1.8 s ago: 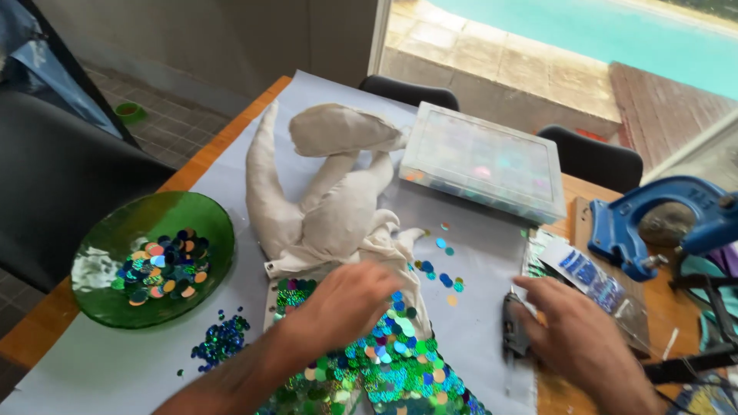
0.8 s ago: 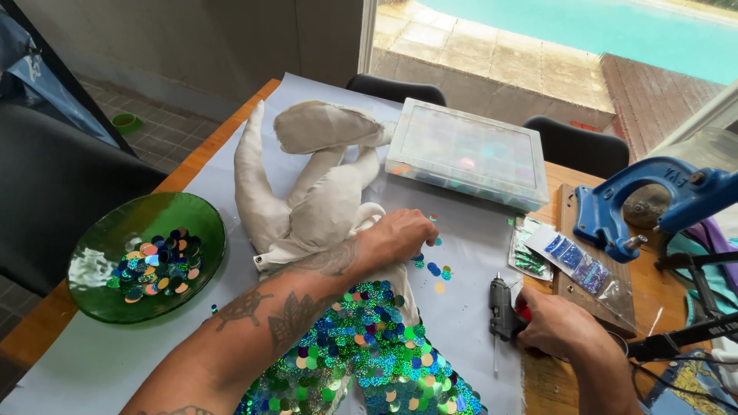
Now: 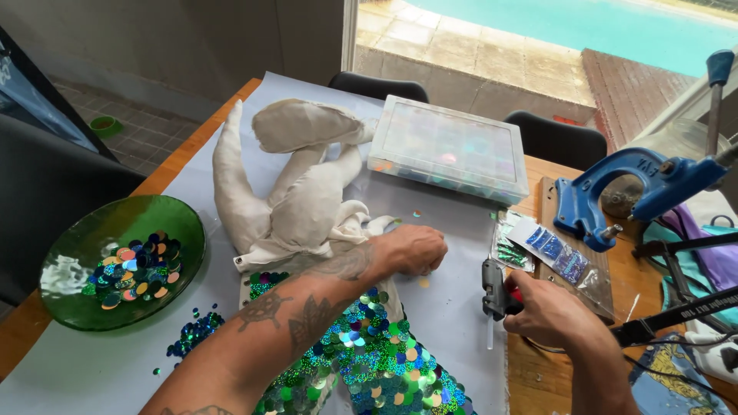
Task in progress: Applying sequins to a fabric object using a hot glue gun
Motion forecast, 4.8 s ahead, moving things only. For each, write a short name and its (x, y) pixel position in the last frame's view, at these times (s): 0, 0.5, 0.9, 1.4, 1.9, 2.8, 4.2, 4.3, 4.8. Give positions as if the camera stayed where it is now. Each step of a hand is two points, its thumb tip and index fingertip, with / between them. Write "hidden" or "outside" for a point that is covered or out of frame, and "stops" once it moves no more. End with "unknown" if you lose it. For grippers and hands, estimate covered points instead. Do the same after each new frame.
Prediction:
black hot glue gun: (497, 292) (497, 290) (497, 277) (384, 264) (372, 261) (410, 263) (473, 279) stops
left hand: (419, 262)/(428, 270) (424, 258)/(425, 262) (418, 253)/(424, 249) (333, 285)/(334, 279) (330, 279)/(339, 275) (341, 275)/(341, 278) (315, 290)/(342, 286) (309, 306)/(351, 272) (195, 351)/(199, 340)
right hand: (508, 325)/(509, 294) (507, 322)/(506, 292) (505, 303)/(501, 284) (374, 266)/(395, 304) (358, 260)/(381, 299) (401, 264)/(409, 302) (487, 278)/(458, 296) stops

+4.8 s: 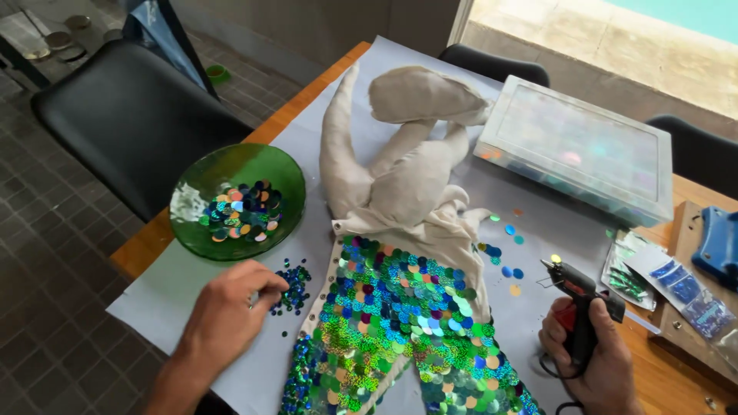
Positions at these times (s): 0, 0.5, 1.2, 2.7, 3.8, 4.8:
black hot glue gun: (581, 300) (580, 297) (582, 299) (610, 302) (610, 300) (571, 287)
bunch of blue and green sequins: hidden hidden (242, 181) (541, 260) (518, 260) (518, 260)
left hand: (281, 296)/(286, 288) (246, 211)/(255, 187) (241, 184)/(241, 178) (527, 283)/(550, 247) (526, 246)/(531, 252) (483, 256)/(482, 257)
right hand: (599, 302)/(557, 310) (594, 301)/(556, 310) (598, 301)/(556, 308) (621, 304)/(577, 304) (622, 303)/(579, 304) (569, 292)/(537, 303)

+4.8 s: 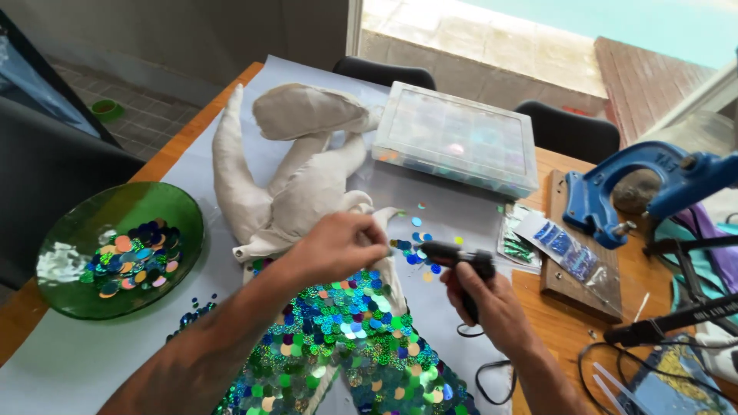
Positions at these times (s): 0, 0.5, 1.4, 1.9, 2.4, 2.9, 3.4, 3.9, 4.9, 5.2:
black hot glue gun: (464, 263) (389, 254) (414, 249) (478, 273) (488, 271) stops
left hand: (385, 252)/(386, 253) (342, 273)/(344, 271) (351, 265)/(352, 266) (342, 268)/(353, 259) (330, 278)/(357, 272) (347, 276)/(360, 265) (329, 265)/(344, 267) (329, 274)/(357, 270) (350, 297)/(360, 276) (340, 296)/(360, 267)
right hand: (462, 268)/(441, 284) (372, 255)/(392, 287) (403, 248)/(410, 290) (491, 273)/(457, 296) (503, 269)/(467, 287) stops

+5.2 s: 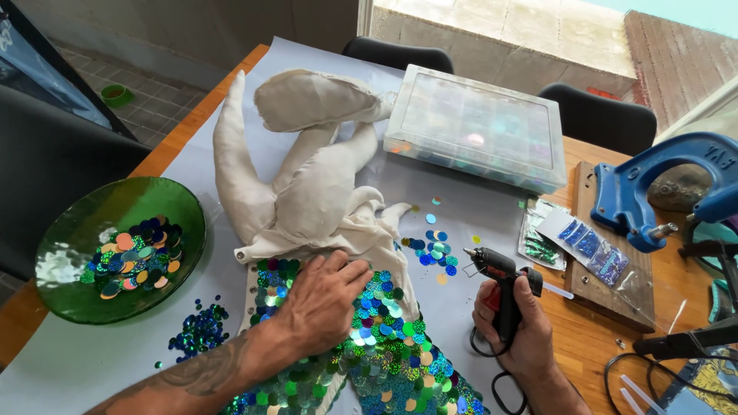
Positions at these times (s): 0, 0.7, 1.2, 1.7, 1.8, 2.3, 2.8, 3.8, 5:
black hot glue gun: (505, 277) (504, 276) (505, 277) (506, 277) (506, 276) (507, 278) (421, 272) (407, 256) (468, 267)
left hand: (348, 300)/(370, 269) (341, 287)/(360, 272) (346, 280)/(361, 268) (443, 242)/(449, 248) (448, 250)/(459, 244) (438, 218)/(453, 225) (362, 275)/(364, 275) (366, 258)/(373, 256) (409, 244)/(384, 250)
right hand: (523, 280)/(481, 296) (522, 278)/(480, 296) (523, 279)/(481, 296) (523, 278)/(482, 294) (523, 277)/(482, 294) (524, 279)/(482, 294) (409, 278)/(427, 305) (393, 258)/(424, 293) (474, 260)/(456, 291)

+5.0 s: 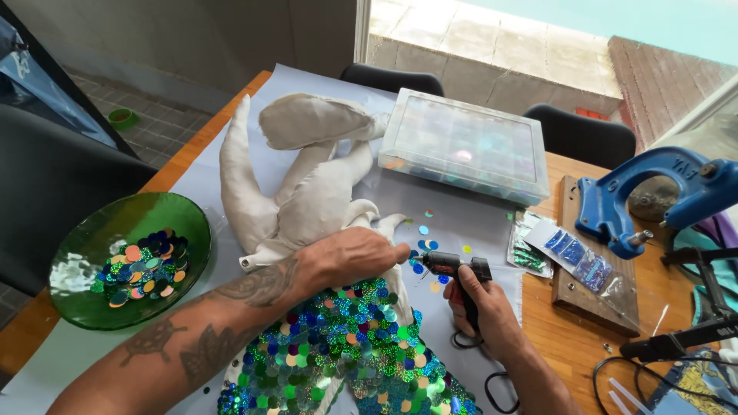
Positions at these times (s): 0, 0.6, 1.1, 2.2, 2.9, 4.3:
black hot glue gun: (458, 273) (472, 272) (471, 268) (515, 258) (522, 257) (413, 270)
left hand: (402, 252)/(378, 257) (356, 285)/(362, 290) (338, 283)/(360, 281) (427, 289)/(427, 273) (422, 312)/(434, 294) (368, 271)/(371, 268)
right hand: (463, 266)/(447, 297) (471, 266)/(450, 295) (480, 264)/(454, 290) (538, 257)/(495, 264) (543, 256)/(499, 263) (401, 273)/(427, 306)

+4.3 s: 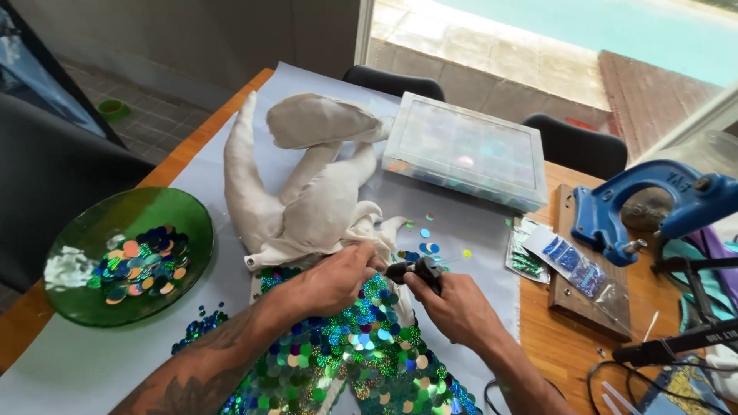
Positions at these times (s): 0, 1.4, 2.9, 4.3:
black hot glue gun: (420, 272) (434, 273) (488, 285) (443, 299)
left hand: (375, 272)/(378, 269) (379, 269)/(381, 270) (347, 284)/(383, 275) (247, 293)/(253, 298)
right hand: (408, 275)/(433, 308) (420, 271)/(426, 308) (504, 283)/(470, 305) (427, 320)/(419, 315)

